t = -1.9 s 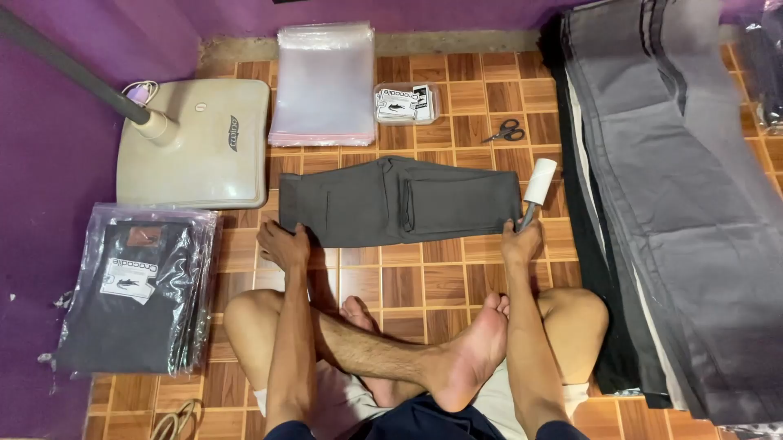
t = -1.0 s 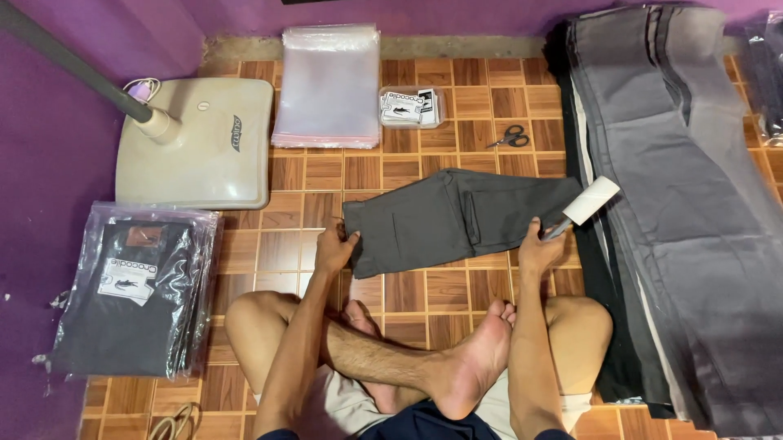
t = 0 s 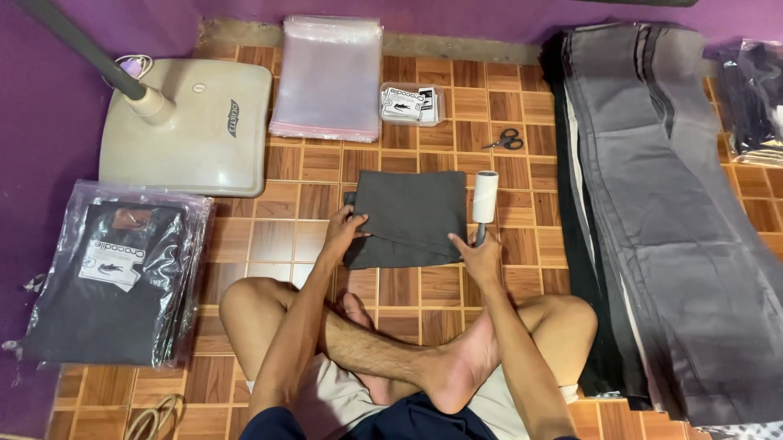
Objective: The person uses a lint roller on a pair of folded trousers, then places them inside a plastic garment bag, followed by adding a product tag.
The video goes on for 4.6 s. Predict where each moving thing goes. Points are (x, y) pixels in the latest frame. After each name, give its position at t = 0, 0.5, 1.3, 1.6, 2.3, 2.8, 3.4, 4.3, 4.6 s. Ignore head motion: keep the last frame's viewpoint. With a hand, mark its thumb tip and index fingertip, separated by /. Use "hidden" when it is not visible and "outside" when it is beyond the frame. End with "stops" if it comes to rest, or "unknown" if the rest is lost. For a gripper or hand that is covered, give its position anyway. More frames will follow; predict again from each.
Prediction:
dark grey folded trousers: (409, 219) (403, 222) (398, 223) (400, 222) (419, 203) (415, 198) (412, 205) stops
white lint roller with grey handle: (485, 207) (489, 203) (498, 203) (495, 204) (502, 203) (471, 214) (386, 238) (490, 226) (466, 204)
left hand: (366, 216)/(364, 215) (346, 211)/(360, 201) (346, 236)/(342, 234) (353, 228)/(343, 227) (370, 226)/(366, 220) (385, 227)/(379, 197) (371, 238)/(369, 199) (366, 218)/(363, 190) (365, 217)/(361, 187)
right hand: (453, 235)/(476, 244) (467, 227)/(478, 238) (470, 230)/(479, 239) (468, 233)/(478, 240) (479, 228)/(483, 241) (469, 237)/(468, 250) (393, 266)/(398, 273) (479, 238)/(468, 257) (454, 231)/(463, 227)

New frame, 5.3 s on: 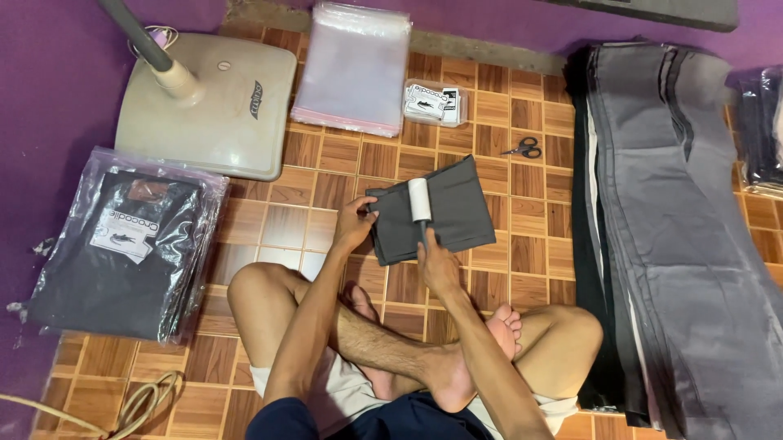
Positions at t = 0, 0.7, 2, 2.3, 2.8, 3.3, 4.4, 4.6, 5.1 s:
white lint roller with grey handle: (421, 209) (388, 221) (389, 238) (406, 226) (505, 222) (395, 240) (443, 228) (399, 244) (417, 229)
left hand: (378, 214)/(378, 200) (371, 213)/(373, 201) (366, 196)/(370, 192) (369, 193)/(370, 194) (382, 205)/(375, 194) (378, 205)/(374, 196) stops
right hand: (420, 246)/(426, 235) (397, 260)/(401, 249) (405, 265)/(411, 262) (418, 250)/(425, 257) (492, 239)/(492, 250) (406, 268)/(412, 274) (436, 261)/(450, 256) (406, 283)/(414, 276) (424, 262)/(430, 267)

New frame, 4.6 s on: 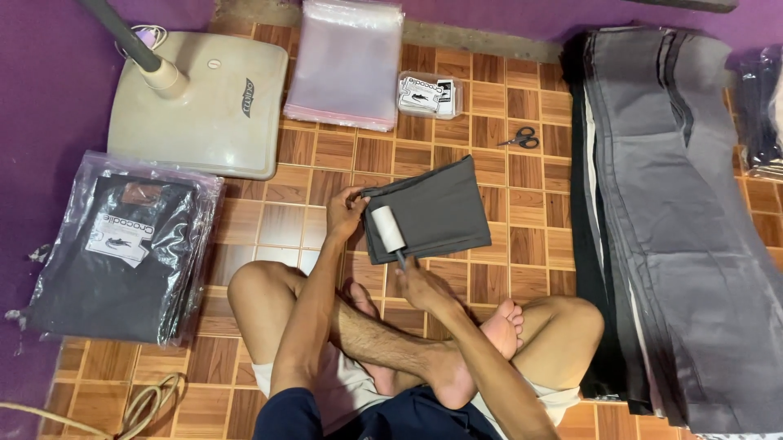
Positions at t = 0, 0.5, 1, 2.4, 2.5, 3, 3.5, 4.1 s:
dark grey folded trousers: (427, 211) (427, 211) (427, 211) (427, 211) (427, 211) (420, 210) (391, 196) (391, 197)
white lint roller with grey handle: (391, 237) (410, 222) (484, 239) (489, 236) (500, 244) (484, 201) (382, 255) (419, 232)
left hand: (367, 196)/(364, 188) (365, 196)/(363, 189) (369, 195)/(365, 187) (367, 196)/(363, 188) (369, 195)/(358, 181) (393, 265)/(401, 208) (353, 201)/(346, 184) (369, 204)/(356, 180)
right hand: (400, 276)/(408, 268) (418, 254)/(424, 259) (464, 268)/(470, 272) (468, 269)/(475, 276) (467, 269)/(467, 280) (473, 230)/(475, 232) (404, 280)/(406, 272) (427, 260)/(436, 259)

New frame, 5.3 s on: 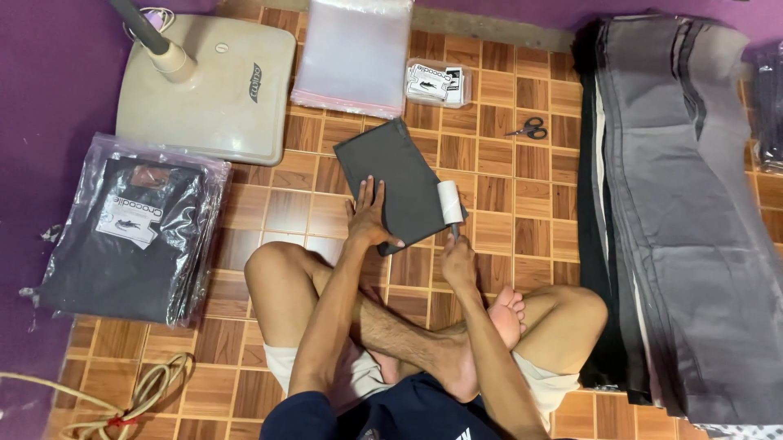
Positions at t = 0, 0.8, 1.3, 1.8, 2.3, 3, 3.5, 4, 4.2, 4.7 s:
dark grey folded trousers: (398, 186) (401, 187) (401, 185) (405, 187) (432, 214) (460, 219) (436, 184) (437, 194) stops
white lint roller with grey handle: (451, 211) (416, 234) (478, 225) (513, 234) (525, 251) (481, 216) (494, 226) (434, 223) (397, 234) (471, 207)
left hand: (399, 246)/(381, 181) (363, 216)/(374, 185) (429, 241)/(423, 208) (429, 215)/(433, 207) (383, 196)/(394, 181) (416, 207)/(412, 197) (384, 187)/(371, 165) (382, 194)/(366, 169) (370, 177)/(364, 170) (381, 195)/(377, 170)
right hand: (450, 235)/(452, 247) (424, 260)/(426, 273) (467, 247)/(452, 255) (479, 245)/(471, 260) (487, 242)/(484, 237) (456, 234)/(453, 238) (475, 236)/(473, 244) (427, 251)/(432, 250) (410, 262)/(410, 262) (466, 232)/(467, 241)

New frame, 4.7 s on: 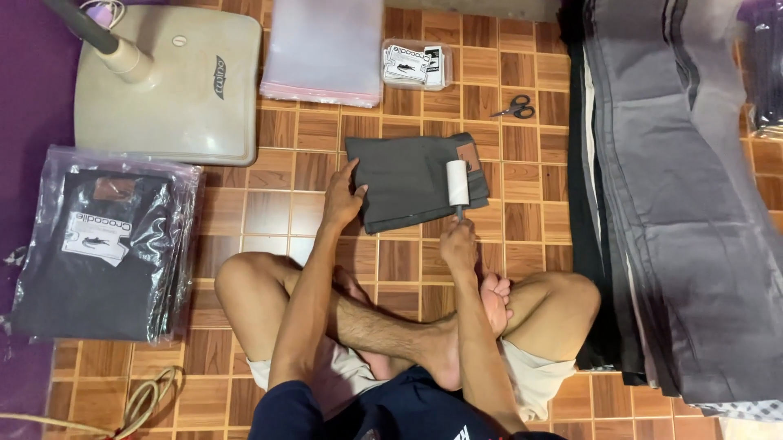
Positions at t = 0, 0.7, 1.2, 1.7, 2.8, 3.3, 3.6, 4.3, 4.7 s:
white lint roller with grey handle: (458, 192) (483, 186) (459, 181) (379, 197) (484, 171) (388, 182) (448, 169) (440, 165) (374, 186)
left hand: (363, 187)/(357, 160) (382, 228)/(368, 164) (363, 181)/(349, 159) (354, 162)/(354, 163) (372, 184)/(364, 152) (360, 173)/(351, 151) (361, 172)/(351, 151) (354, 173)/(348, 154) (355, 178)/(349, 155)
right hand: (454, 218)/(456, 227) (468, 216)/(480, 211) (439, 218)/(454, 200) (386, 241)/(384, 217) (466, 204)/(477, 195) (400, 227)/(395, 202) (443, 212)/(448, 187) (439, 215)/(447, 191) (401, 226)/(394, 206)

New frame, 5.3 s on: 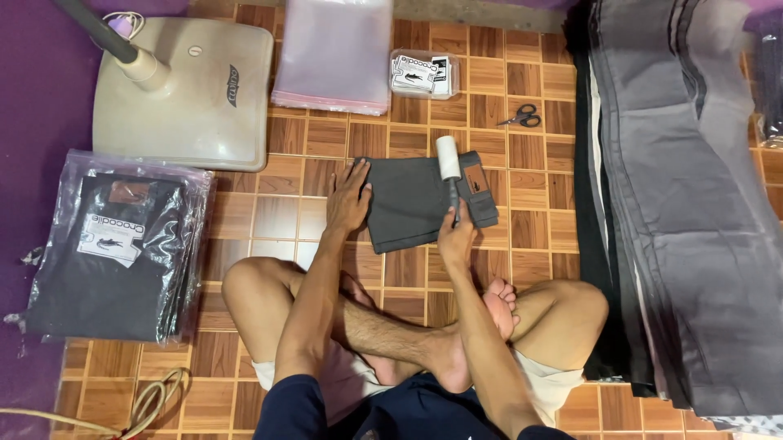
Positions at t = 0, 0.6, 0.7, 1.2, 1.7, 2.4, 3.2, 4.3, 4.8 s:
white lint roller with grey handle: (450, 170) (489, 174) (489, 180) (388, 223) (465, 208) (416, 235) (461, 224) (376, 251) (479, 200)
left hand: (368, 185)/(369, 164) (368, 186)/(365, 162) (368, 186)/(367, 163) (378, 232)/(375, 174) (378, 235)/(372, 174) (373, 235)/(372, 173) (366, 228)/(373, 173) (361, 186)/(359, 168) (362, 188)/(360, 170)
right hand: (452, 210)/(456, 198) (490, 217)/(494, 205) (490, 228)/(493, 215) (409, 277)/(405, 263) (448, 253)/(448, 262) (436, 283)/(441, 273) (446, 273)/(459, 280) (410, 279)/(423, 285) (461, 239)/(455, 246)

